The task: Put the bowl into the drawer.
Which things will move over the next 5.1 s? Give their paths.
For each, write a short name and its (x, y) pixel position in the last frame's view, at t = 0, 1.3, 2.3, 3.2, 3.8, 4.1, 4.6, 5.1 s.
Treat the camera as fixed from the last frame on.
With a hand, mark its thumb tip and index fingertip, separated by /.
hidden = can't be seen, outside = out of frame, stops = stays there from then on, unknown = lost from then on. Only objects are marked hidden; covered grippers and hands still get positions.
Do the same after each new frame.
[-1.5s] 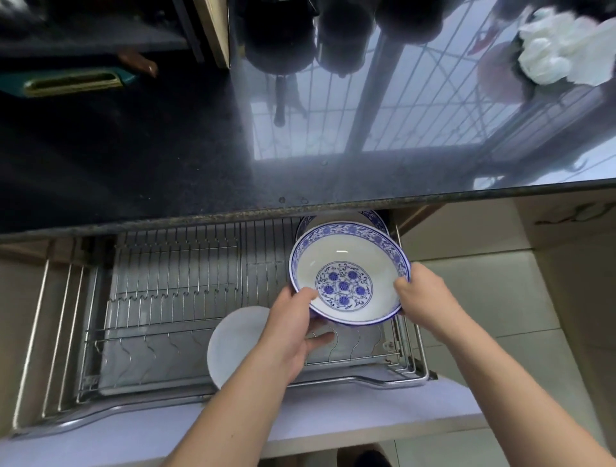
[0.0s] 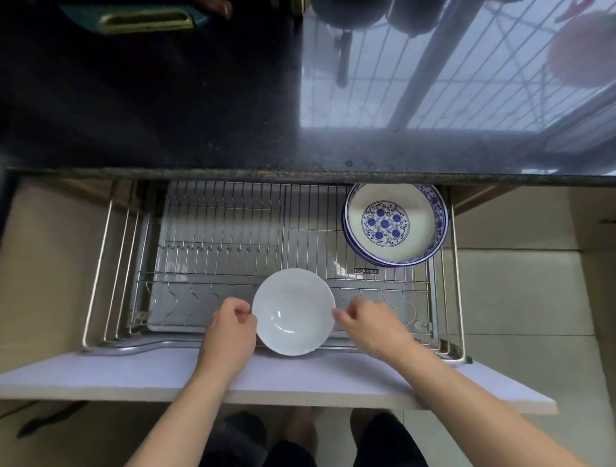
plain white bowl: (294, 311) (402, 214) (392, 213) (392, 213) hidden hidden hidden hidden
plain white bowl: hidden (293, 311) (293, 311) (428, 242) (398, 218) (397, 217) (400, 211) hidden
plain white bowl: hidden hidden hidden (312, 310) (310, 309) (309, 308) (397, 286) (410, 217)
left hand: (249, 317)/(252, 308) (251, 323)/(258, 332) (261, 312)/(253, 329) (285, 291)/(277, 313) (278, 309)/(278, 312) (274, 311)/(281, 317) (354, 287)/(356, 313) (286, 317)/(288, 314)
right hand: (335, 307)/(351, 324) (433, 246)/(426, 253) (427, 249)/(426, 272) (466, 258)/(466, 254) (438, 233)/(446, 222) (429, 226)/(452, 214) (438, 286)/(442, 297) (462, 227)/(454, 231)

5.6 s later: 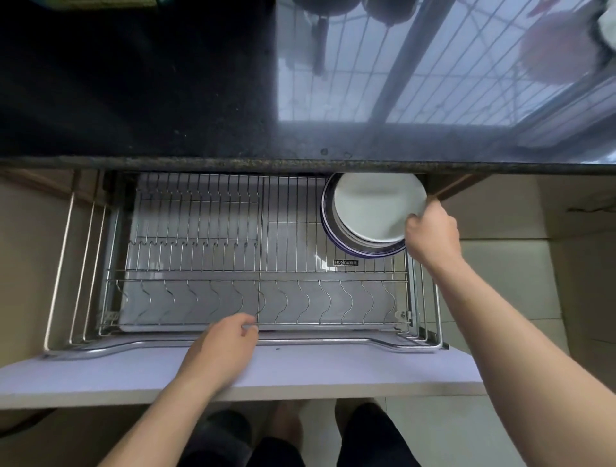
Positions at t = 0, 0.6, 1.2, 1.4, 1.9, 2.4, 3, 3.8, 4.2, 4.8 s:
left hand: (251, 324)/(256, 317) (223, 351)/(236, 348) (463, 354)/(463, 337) outside outside outside outside outside outside outside
right hand: (420, 218)/(422, 212) (428, 251)/(435, 249) outside outside outside outside outside outside outside outside

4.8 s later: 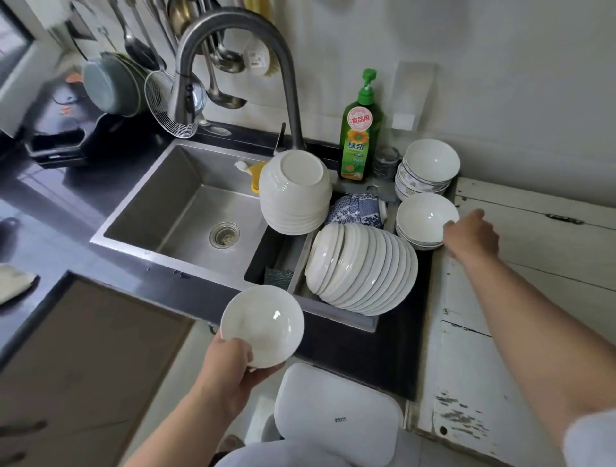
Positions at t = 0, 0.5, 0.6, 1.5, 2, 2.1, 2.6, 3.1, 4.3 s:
small gold-rimmed floral bowl: (262, 326) (246, 332) (248, 332) outside hidden hidden hidden hidden hidden
small gold-rimmed floral bowl: (427, 219) (430, 217) (437, 210) outside outside outside outside outside outside
left hand: (249, 362)/(258, 317) (237, 368)/(242, 326) (239, 367)/(244, 326) outside unknown
right hand: (452, 225)/(470, 226) (458, 232)/(469, 223) (469, 226)/(478, 220) (143, 464)/(128, 430) outside outside outside outside outside

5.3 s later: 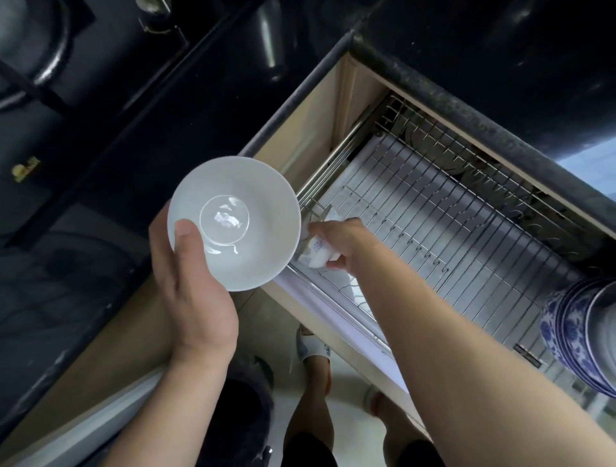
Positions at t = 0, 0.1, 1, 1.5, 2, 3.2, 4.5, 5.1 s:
small gold-rimmed floral bowl: (234, 223) (243, 224) (530, 375) (507, 361) (508, 361) (392, 251) (353, 225) (352, 263)
small gold-rimmed floral bowl: (319, 241) (348, 250) outside outside outside (597, 428) hidden (320, 234)
left hand: (181, 223)/(180, 189) (190, 221)/(190, 189) (523, 331)/(519, 333) (486, 320)/(500, 323) (487, 318)/(501, 324) (369, 233)/(362, 217) (311, 195)/(333, 208) (266, 241)/(271, 229)
right hand: (307, 230)/(332, 229) (344, 250)/(366, 241) (585, 449)/outside (557, 438)/(612, 450) (584, 450)/(610, 457) (551, 437)/(596, 425) (415, 220)/(375, 222) (339, 252)/(371, 242)

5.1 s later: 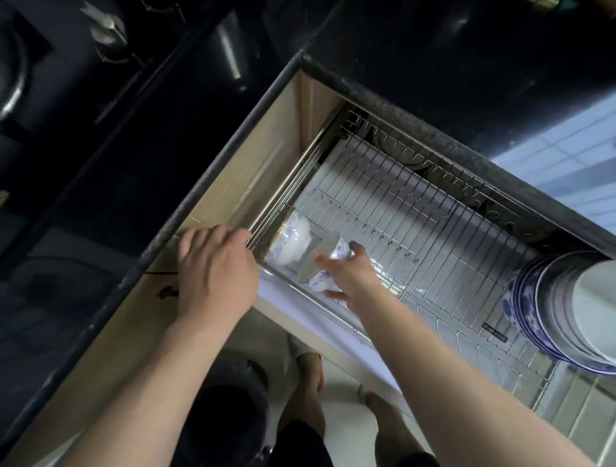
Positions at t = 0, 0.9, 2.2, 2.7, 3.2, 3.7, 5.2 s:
left hand: (238, 251)/(243, 238) (365, 260)/(370, 254) unknown
right hand: (311, 254)/(342, 242) (552, 338)/(535, 324) unknown

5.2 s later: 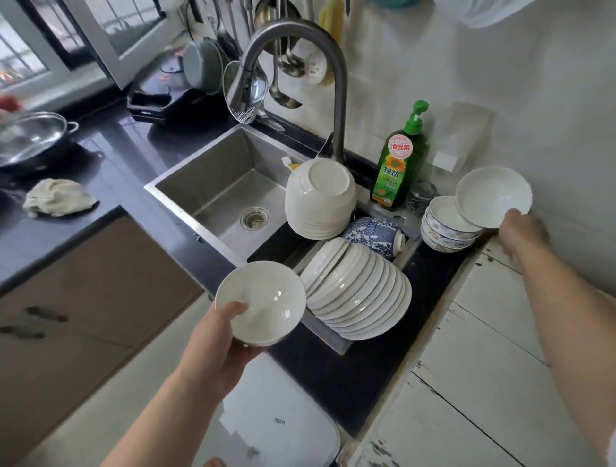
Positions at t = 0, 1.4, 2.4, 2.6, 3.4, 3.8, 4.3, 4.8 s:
small gold-rimmed floral bowl: (260, 303) outside hidden hidden outside outside outside outside
small gold-rimmed floral bowl: (494, 197) outside outside outside outside outside outside outside
left hand: (247, 307)/(250, 284) outside unknown
right hand: (517, 214)/(502, 231) outside outside outside outside outside outside outside

